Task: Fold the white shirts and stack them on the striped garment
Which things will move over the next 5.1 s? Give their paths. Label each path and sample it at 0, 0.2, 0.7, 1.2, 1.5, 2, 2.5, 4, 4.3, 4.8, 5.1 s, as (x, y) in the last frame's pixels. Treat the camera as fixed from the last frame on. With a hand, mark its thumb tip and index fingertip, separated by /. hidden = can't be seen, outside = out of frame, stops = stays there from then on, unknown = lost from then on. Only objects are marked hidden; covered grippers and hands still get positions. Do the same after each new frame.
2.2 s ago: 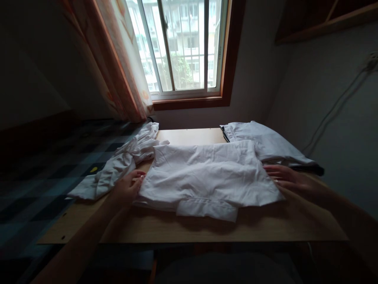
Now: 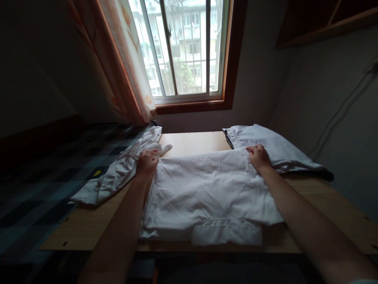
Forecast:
left hand: (159, 156)/(158, 151) (179, 150)/(180, 146) (217, 168)/(212, 160) (191, 166)/(188, 158) (180, 166)/(176, 159) (174, 163)/(167, 159) (173, 163)/(166, 159) (173, 164)/(167, 159) (173, 164)/(167, 159) (173, 164)/(167, 159) (183, 165)/(183, 154)
right hand: (251, 152)/(247, 148) (252, 152)/(247, 148) (251, 152)/(246, 149) (252, 152)/(247, 149) (253, 152)/(248, 149) (256, 151)/(250, 147) (207, 149)/(207, 140) (218, 160)/(219, 154) (227, 159)/(228, 153) (252, 155)/(251, 150) (254, 155)/(252, 151)

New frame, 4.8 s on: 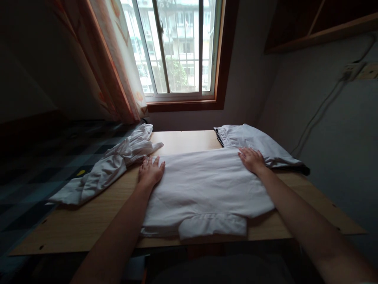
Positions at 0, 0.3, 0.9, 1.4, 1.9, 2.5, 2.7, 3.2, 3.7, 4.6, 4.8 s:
left hand: (163, 162)/(157, 157) (173, 163)/(174, 152) (179, 196)/(180, 183) (163, 206)/(153, 192) (184, 163)/(178, 155) (170, 161)/(162, 157) (165, 162)/(158, 158) (168, 161)/(159, 157) (167, 161)/(159, 158) (167, 162)/(160, 158) (168, 160)/(169, 152)
right hand: (240, 154)/(240, 149) (243, 153)/(240, 149) (242, 153)/(240, 150) (242, 153)/(239, 150) (242, 153)/(239, 149) (242, 153)/(239, 149) (242, 154)/(239, 150) (205, 160)/(203, 151) (197, 161)/(199, 155) (244, 156)/(243, 150) (225, 164)/(223, 155)

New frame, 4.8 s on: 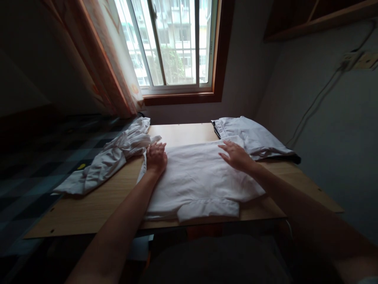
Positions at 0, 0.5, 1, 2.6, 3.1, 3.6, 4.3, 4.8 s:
folded white shirt: (202, 176) (202, 176) (202, 176) (202, 179) (201, 179) (210, 183) (275, 198) (272, 122)
left hand: (166, 153)/(167, 145) (187, 190)/(188, 177) (165, 199)/(163, 185) (151, 171)/(147, 174) unknown
right hand: (221, 154)/(219, 147) (202, 181)/(198, 170) (217, 180)/(213, 169) (244, 154)/(247, 156) (239, 155)/(237, 157) (254, 146)/(249, 144) unknown

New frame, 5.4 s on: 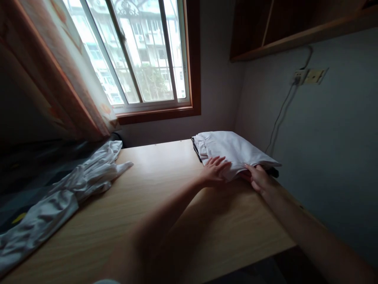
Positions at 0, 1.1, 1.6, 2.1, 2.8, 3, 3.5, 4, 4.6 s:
crumpled white shirt: (65, 196) (65, 196) (65, 196) (64, 199) (86, 169) (101, 173) (130, 198) (142, 198) (143, 198)
left hand: (224, 181)/(231, 163) (223, 182)/(229, 174) (181, 191)/(186, 178) (88, 197)/(74, 185) (28, 155)/(33, 155) (60, 157)/(70, 155) (147, 197)/(154, 193) (128, 185)/(119, 176) (123, 187)/(127, 186)
right hand: (242, 164)/(248, 163) (246, 168)/(247, 160) (241, 170)/(240, 162) (237, 173)/(235, 167) (237, 173)/(236, 168) (237, 173)/(236, 168) (238, 172)/(236, 167) (204, 180)/(200, 177) (165, 205)/(162, 206)

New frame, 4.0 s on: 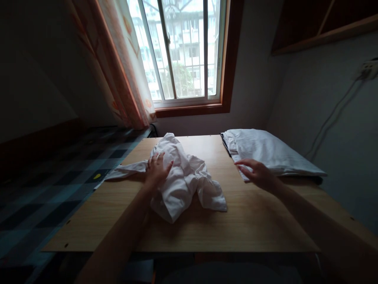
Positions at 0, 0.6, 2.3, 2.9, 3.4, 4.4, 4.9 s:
crumpled white shirt: (176, 177) (178, 176) (181, 206) (183, 211) (183, 213) (198, 200) (209, 200)
left hand: (172, 162)/(164, 154) (168, 163)/(169, 163) (140, 164)/(130, 163) (150, 163)/(145, 159) (149, 162)/(144, 158) (124, 163)/(118, 159) (120, 169)/(118, 165)
right hand: (238, 167)/(234, 165) (203, 181)/(200, 182) (211, 179)/(209, 182) (206, 181)/(209, 185) (209, 181)/(211, 182) (252, 145)/(254, 151) unknown

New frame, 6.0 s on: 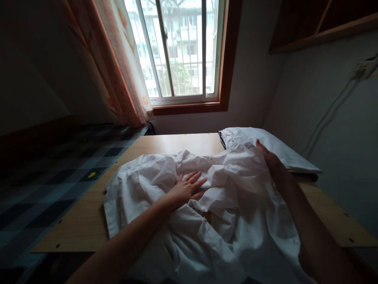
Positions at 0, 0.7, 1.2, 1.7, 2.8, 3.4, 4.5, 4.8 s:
crumpled white shirt: (204, 211) (199, 219) (198, 216) (201, 213) (198, 211) (191, 217) (194, 214) (192, 212)
left hand: (202, 195)/(207, 180) (199, 208)/(208, 200) (200, 222)/(204, 220) (191, 162)/(195, 156) (176, 151)/(175, 145) (195, 163)/(192, 168) (182, 157)/(182, 161) (181, 158)/(181, 161)
right hand: (255, 142)/(248, 155) (227, 163)/(229, 164) (226, 142)/(227, 146) (227, 153)/(229, 153) (211, 151)/(213, 151) (195, 177)/(197, 175) (227, 166)/(234, 171) (226, 151)/(229, 156)

